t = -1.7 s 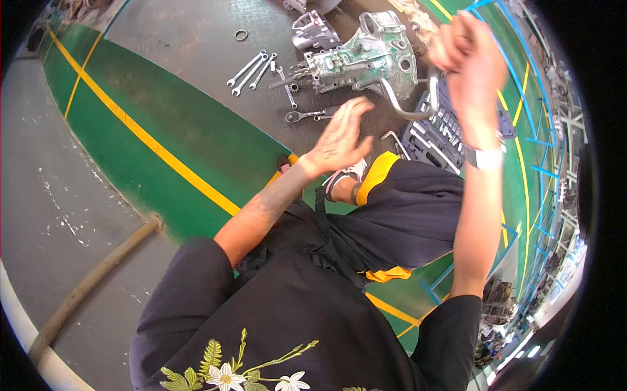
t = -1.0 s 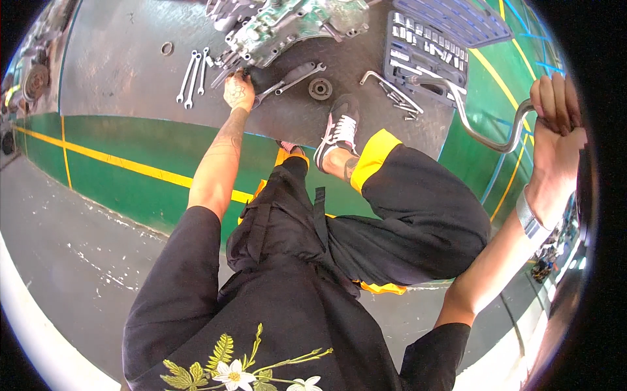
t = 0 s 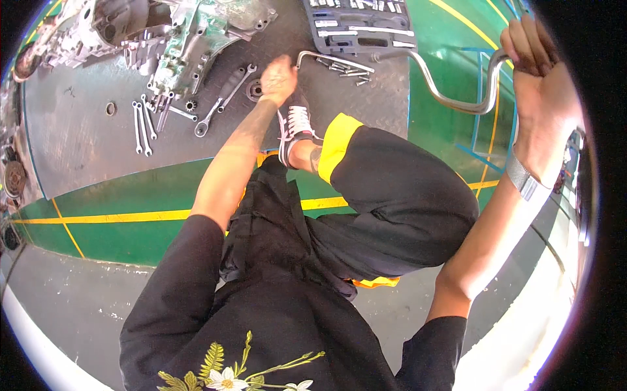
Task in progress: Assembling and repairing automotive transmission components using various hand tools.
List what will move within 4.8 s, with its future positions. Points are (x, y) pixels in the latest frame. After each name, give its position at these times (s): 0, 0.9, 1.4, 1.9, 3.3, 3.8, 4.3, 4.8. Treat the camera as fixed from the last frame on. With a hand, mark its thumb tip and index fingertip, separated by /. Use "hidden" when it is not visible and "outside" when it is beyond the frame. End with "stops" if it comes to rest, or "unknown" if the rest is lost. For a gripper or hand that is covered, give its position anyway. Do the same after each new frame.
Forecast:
chrome speed handle wrench: hidden (370, 47) (359, 65) (391, 80) (325, 106) (321, 87) stops
dark steel bolt: hidden hidden hidden hidden hidden hidden (336, 84) (279, 79)
left hand: (299, 70)/(291, 69) (214, 138)/(206, 136) (209, 128)/(203, 127) (208, 129)/(205, 127) (220, 114)/(207, 111) (206, 96)/(198, 93) (262, 115)/(256, 113) (221, 95)/(213, 93)

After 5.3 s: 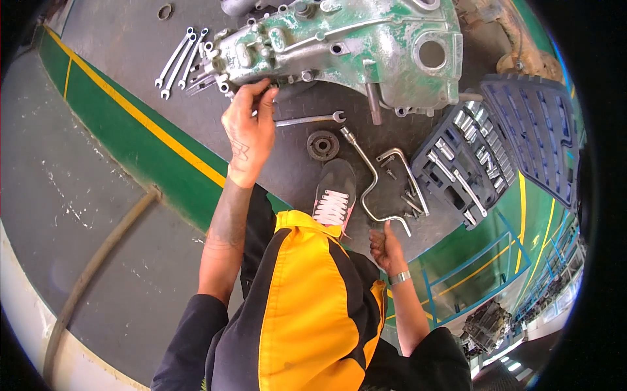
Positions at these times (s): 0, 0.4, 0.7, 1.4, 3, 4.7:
chrome speed handle wrench: (372, 184) (372, 184) (372, 184) (235, 257) (250, 99) (314, 66)
dark steel bolt: (273, 86) (274, 79) (284, 79) hidden hidden hidden
left hand: (273, 93)/(267, 85) (271, 92)/(259, 82) (338, 156)/(342, 144) (416, 190)/(405, 164) (393, 170)/(349, 128) (321, 59)/(324, 69)
right hand: (383, 222)/(373, 232) (401, 212)/(394, 220) (414, 221)/(405, 222) (508, 339)/(447, 340) unknown

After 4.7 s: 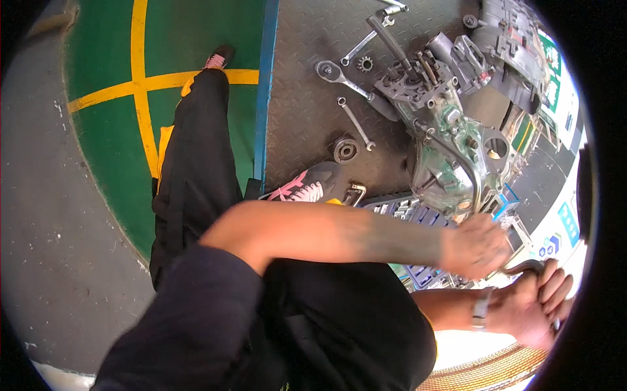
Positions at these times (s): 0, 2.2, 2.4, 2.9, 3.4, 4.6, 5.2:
chrome speed handle wrench: (476, 200) (425, 257) (420, 238) (337, 218) (357, 213) stops
left hand: (502, 245)/(498, 242) (382, 205)/(396, 201) (349, 120)/(352, 115) (371, 147)/(393, 147) (345, 194)/(353, 195) (448, 164)/(450, 164) (361, 179)/(366, 176)

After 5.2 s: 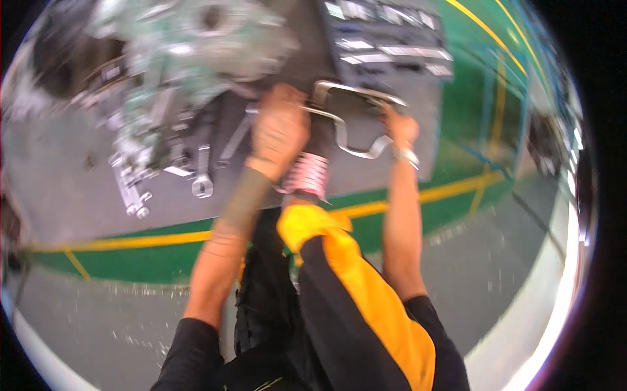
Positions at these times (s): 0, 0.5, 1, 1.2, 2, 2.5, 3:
chrome speed handle wrench: (342, 135) (342, 135) (342, 135) (342, 135) (394, 122) (375, 119) (16, 126)
dark steel bolt: hidden (140, 48) (151, 56) (151, 56) (151, 56) hidden hidden
left hand: (315, 112)/(312, 101) (146, 105)/(135, 84) (133, 56)/(132, 36) (149, 53)/(143, 53) (380, 157)/(381, 129) outside/(299, 77) outside
right hand: (395, 107)/(396, 123) (154, 65)/(162, 45) (164, 41)/(161, 23) (363, 83)/(360, 78) (443, 155)/(441, 162) unknown

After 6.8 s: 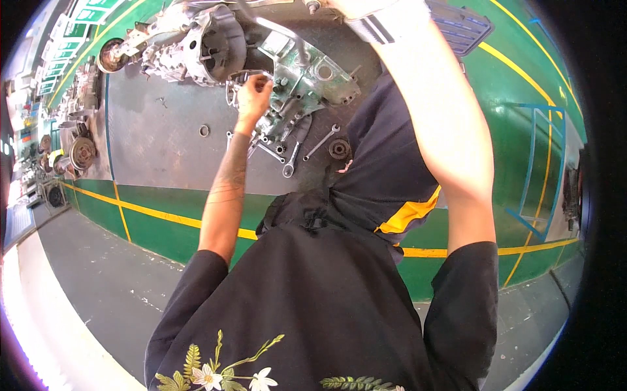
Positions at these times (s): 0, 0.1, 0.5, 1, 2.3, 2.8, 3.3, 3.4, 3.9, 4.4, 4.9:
chrome speed handle wrench: (274, 27) (271, 20) outside (246, 17) hidden (205, 72) (422, 68) (454, 143) (405, 183) (383, 146) (383, 146)
small toothed gear: (280, 149) (280, 149) (280, 149) (280, 149) (280, 149) (280, 149) (280, 149) (280, 149) (280, 149) (280, 149) (249, 171)
left hand: (268, 81)/(263, 79) (275, 79)/(268, 81) (286, 81)/(279, 84) (284, 79)/(278, 81) (298, 74)/(291, 60) (220, 52)/(219, 56) (274, 147)/(254, 135) (276, 147)/(258, 141) (275, 172)/(258, 158) (284, 159)/(274, 153) (254, 166)/(251, 165)

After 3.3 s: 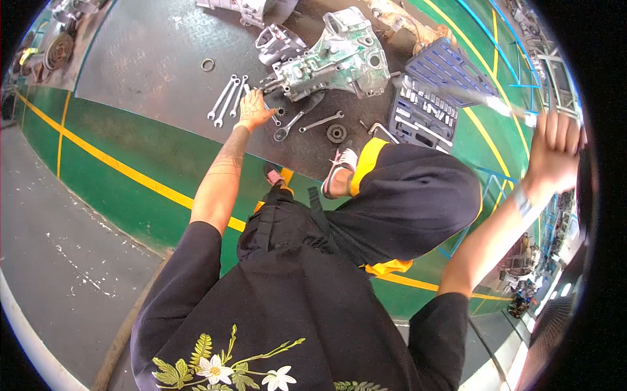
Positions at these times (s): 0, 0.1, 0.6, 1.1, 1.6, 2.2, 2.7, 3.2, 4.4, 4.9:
chrome speed handle wrench: (480, 98) (472, 152) (386, 186) (374, 150) stops
small toothed gear: (280, 111) (280, 111) (280, 111) (280, 111) (243, 120) (245, 107) (280, 93) hidden (283, 107) (286, 104)
left hand: (276, 109)/(261, 89) (275, 110)/(260, 97) (265, 134)/(256, 112) (279, 125)/(271, 115) (250, 118)/(243, 116) (246, 103)/(240, 101) (279, 91)/(273, 92) (271, 96)/(264, 92) (287, 106)/(277, 104) (291, 103)/(281, 101)

